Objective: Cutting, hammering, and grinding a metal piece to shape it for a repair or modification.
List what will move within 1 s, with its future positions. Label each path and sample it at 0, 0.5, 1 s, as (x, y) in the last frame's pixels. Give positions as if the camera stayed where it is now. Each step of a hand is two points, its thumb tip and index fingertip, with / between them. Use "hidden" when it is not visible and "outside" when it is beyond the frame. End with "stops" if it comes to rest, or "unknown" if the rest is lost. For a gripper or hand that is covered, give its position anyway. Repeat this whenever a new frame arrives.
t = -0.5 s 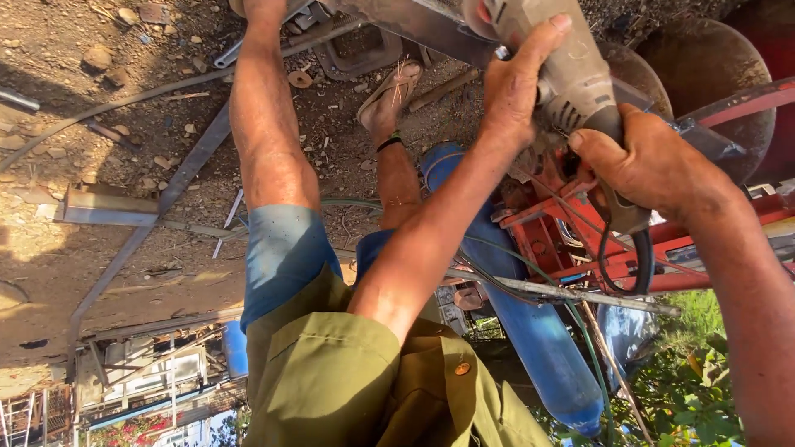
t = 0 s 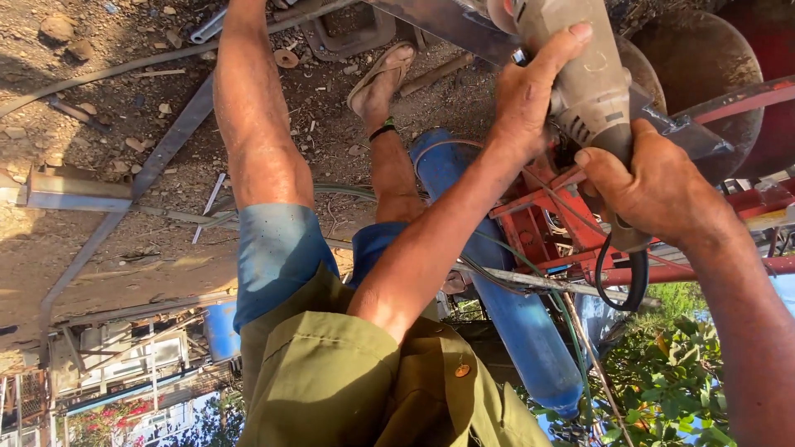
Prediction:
gray angle grinder: (588, 94) (575, 88) (563, 90)
left hand: (583, 36)/(585, 48) (565, 25)/(564, 20) (556, 38)/(560, 31)
right hand: (584, 153)/(610, 156) (564, 147)/(588, 144) (554, 155)/(590, 126)

